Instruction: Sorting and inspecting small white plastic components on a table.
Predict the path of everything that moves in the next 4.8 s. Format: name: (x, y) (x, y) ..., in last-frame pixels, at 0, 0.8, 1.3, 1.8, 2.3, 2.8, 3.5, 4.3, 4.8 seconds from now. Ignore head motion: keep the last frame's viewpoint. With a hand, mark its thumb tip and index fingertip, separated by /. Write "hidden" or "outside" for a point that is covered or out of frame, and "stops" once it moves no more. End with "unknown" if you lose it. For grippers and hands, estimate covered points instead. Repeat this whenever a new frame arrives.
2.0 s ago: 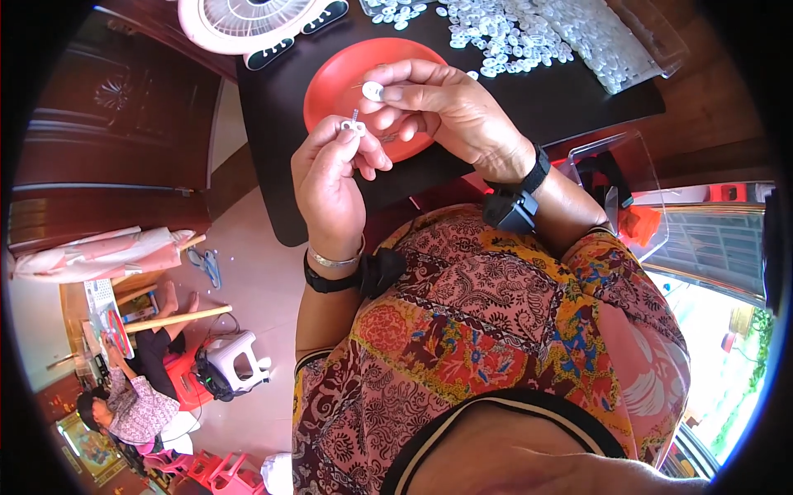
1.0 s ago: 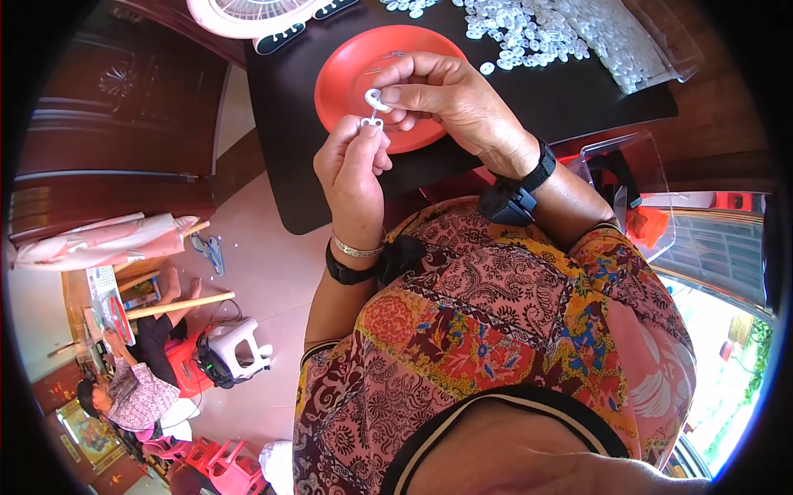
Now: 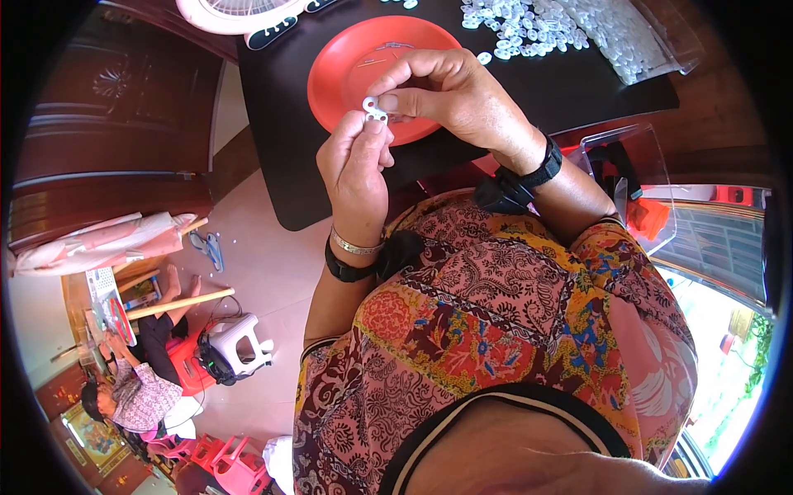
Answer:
white plastic piece with metal pin: (377, 118) (375, 119) (380, 121) (379, 118) (367, 121) (370, 121) (381, 120) (394, 135) (397, 136)
white oval plastic piece: (373, 105) (372, 109) (380, 117) (379, 113) (367, 116) (371, 116) (381, 115) (391, 130) (397, 133)
left hand: (375, 119)/(386, 138) (366, 121)/(389, 118) (364, 119)/(389, 121) (376, 119)/(395, 128) (359, 120)/(379, 128) (359, 122)/(381, 123) (373, 123)/(393, 131) (374, 137)/(404, 135) (377, 140)/(403, 148)
right hand: (384, 103)/(376, 99) (390, 131)/(372, 112) (397, 128)/(377, 110) (394, 122)/(385, 98) (395, 132)/(386, 101) (396, 133)/(389, 103) (397, 127)/(381, 105) (398, 147)/(388, 132) (401, 155)/(393, 135)

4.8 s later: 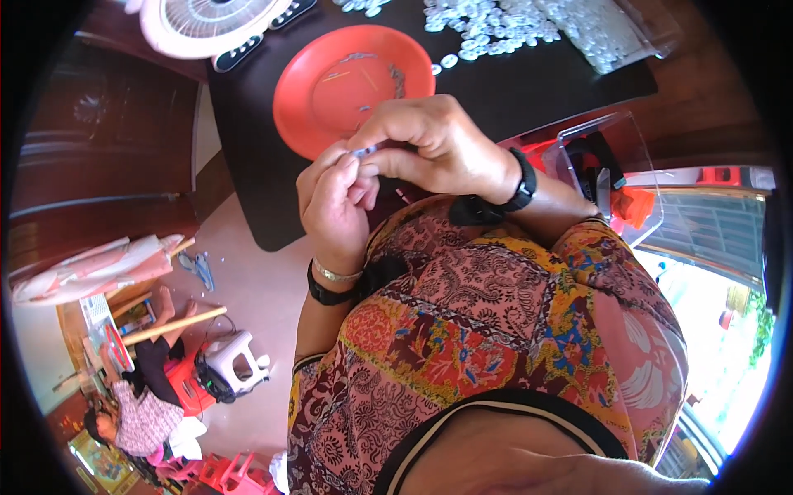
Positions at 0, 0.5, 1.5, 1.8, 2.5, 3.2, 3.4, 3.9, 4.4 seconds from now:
red plastic plate: (353, 92) (353, 92) (353, 92) (353, 92) (353, 92) (353, 92) (353, 92) (353, 92) (265, 114)
left hand: (344, 159)/(371, 165) (281, 172)/(286, 158) (256, 112)/(234, 113) (242, 104)/(232, 108) (241, 108)/(227, 110) (219, 122)/(214, 119) (214, 131)/(210, 125) (198, 169)/(196, 153) (208, 158)/(213, 149)
right hand: (369, 173)/(359, 153) outside (220, 299)/(211, 275) (243, 336)/(240, 304) (217, 274)/(222, 251) (288, 321)/(274, 296) (302, 269)/(298, 245) (360, 93)/(364, 91) (373, 125)/(378, 119)

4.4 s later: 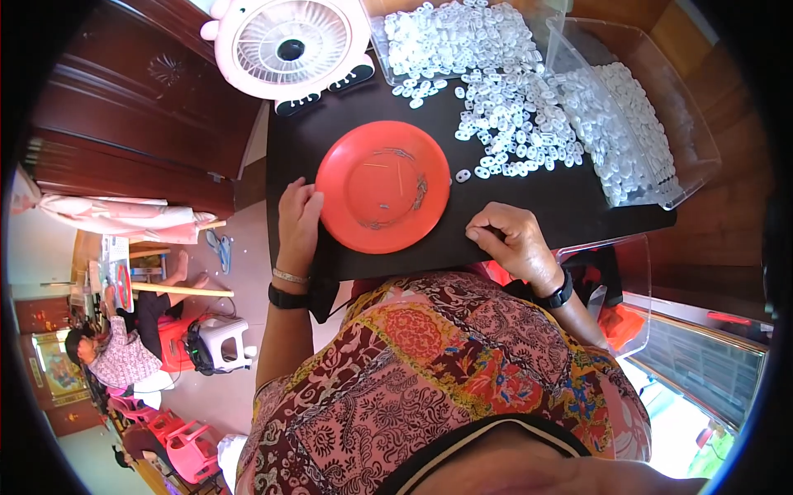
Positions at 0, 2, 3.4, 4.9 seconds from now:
red plastic plate: (383, 187) (366, 146) stops
right hand: (473, 234)/(477, 231) (386, 295)/(373, 274) (442, 113)/(425, 104) (474, 100)/(480, 99)

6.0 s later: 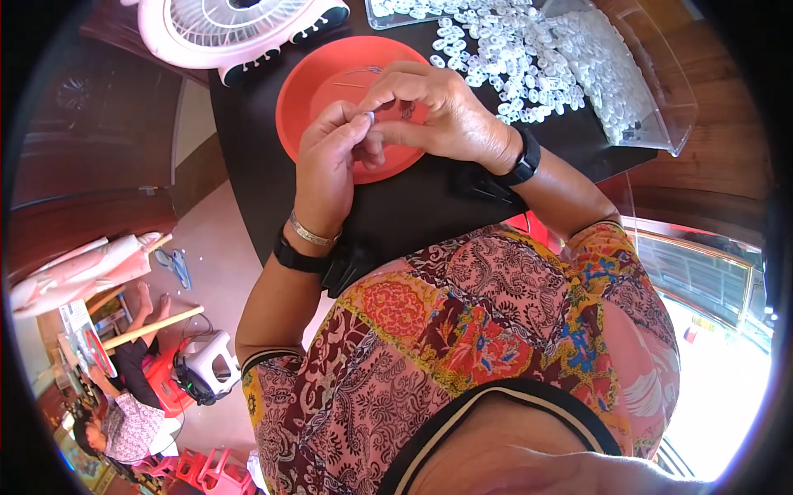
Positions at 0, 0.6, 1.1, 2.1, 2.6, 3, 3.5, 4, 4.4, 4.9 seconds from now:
white oval plastic piece: (369, 116) (376, 127) (369, 116) (314, 110) (290, 107) (283, 108) (315, 106) (355, 116) stops
small metal pin: hidden hidden hidden hidden hidden hidden hidden (371, 93) (362, 111) (361, 110)
left hand: (355, 116)/(368, 124) (363, 123)/(369, 129) (374, 123)/(377, 133) (314, 114)/(325, 121) (289, 113)/(303, 114) (279, 111)/(297, 114) (314, 109)/(330, 114) (352, 118)/(364, 130) stops
right hand: (378, 130)/(371, 110) (387, 123)/(383, 112) (385, 113)/(387, 112) (370, 116)/(372, 109) (348, 143)/(343, 137) (341, 149)/(342, 143) (376, 86)/(388, 82) (377, 80)/(378, 93) (366, 106)/(368, 115) (367, 101)/(370, 109)

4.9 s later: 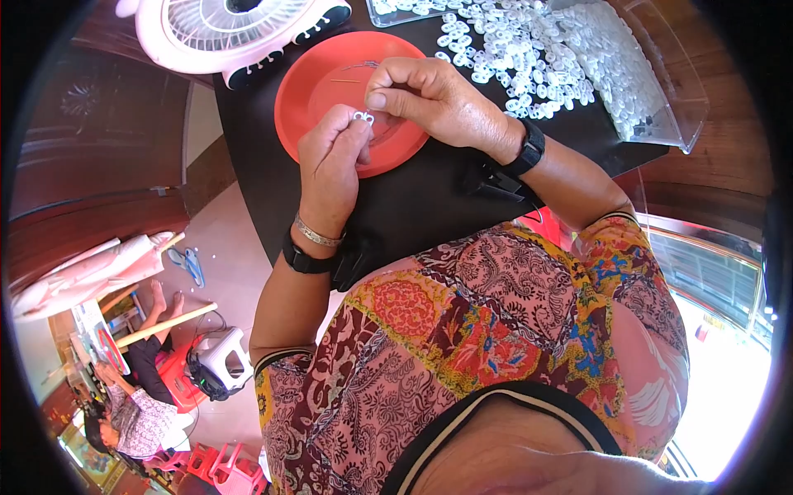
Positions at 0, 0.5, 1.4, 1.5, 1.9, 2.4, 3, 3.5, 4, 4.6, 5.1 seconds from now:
white oval plastic piece: (363, 119) (366, 122) (396, 119) (397, 120) (404, 111) (385, 100) (380, 104) stops
small metal pin: (367, 110) (367, 115) (404, 112) (405, 112) (409, 103) (386, 91) (381, 94) (387, 98) (385, 99) hidden hidden
white oval plastic piece: hidden hidden (469, 56) (469, 56) (457, 37) (393, 80) (386, 80) (391, 85) (388, 88) (379, 98) (378, 101)
left hand: (360, 123)/(369, 133) (363, 125)/(366, 142) (393, 120)/(395, 130) (394, 121)/(396, 130) (404, 116)/(409, 126) (381, 102)/(396, 111) (377, 105)/(391, 119) (382, 107)/(393, 122) (380, 108)/(389, 123) (378, 109)/(386, 122) (364, 106)/(386, 110)
right hand: (373, 101)/(376, 109) (370, 109)/(379, 116) (480, 50)/(474, 46) (479, 51)/(473, 47) (461, 36)/(459, 31) (405, 73)/(392, 69) (397, 78)/(384, 73) (399, 79)/(389, 78) (397, 82)/(387, 81) (390, 102)/(382, 96) (390, 121)/(382, 102)

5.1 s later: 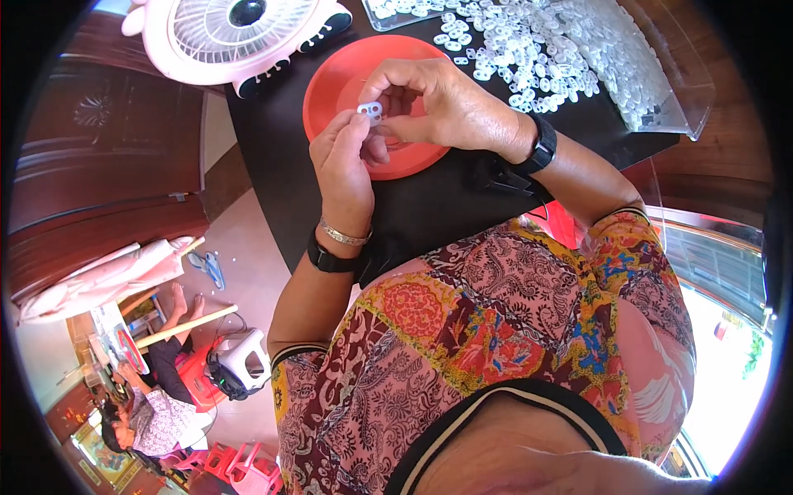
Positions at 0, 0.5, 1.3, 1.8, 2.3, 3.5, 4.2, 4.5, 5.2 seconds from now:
white oval plastic piece: (370, 116) (376, 119) (389, 125) hidden hidden hidden hidden hidden hidden
white oval plastic piece: (369, 110) (375, 114) (391, 122) hidden hidden hidden hidden hidden hidden
white oval plastic piece: hidden hidden hidden hidden hidden (379, 118) (336, 106) (336, 109) (368, 112)
left hand: (356, 116)/(379, 118) (357, 114)/(382, 117) (366, 122)/(394, 121) (359, 122)/(384, 129) (367, 118)/(389, 126) (368, 113)/(384, 124) (336, 110)/(347, 114) (339, 112)/(347, 116) (371, 117)/(377, 126)
right hand: (382, 129)/(372, 111) (381, 131)/(368, 109) (392, 140)/(383, 121) outside (556, 4)/outside (379, 112)/(394, 105) (390, 131)/(392, 126) (382, 136)/(382, 131) (391, 92)/(384, 95)

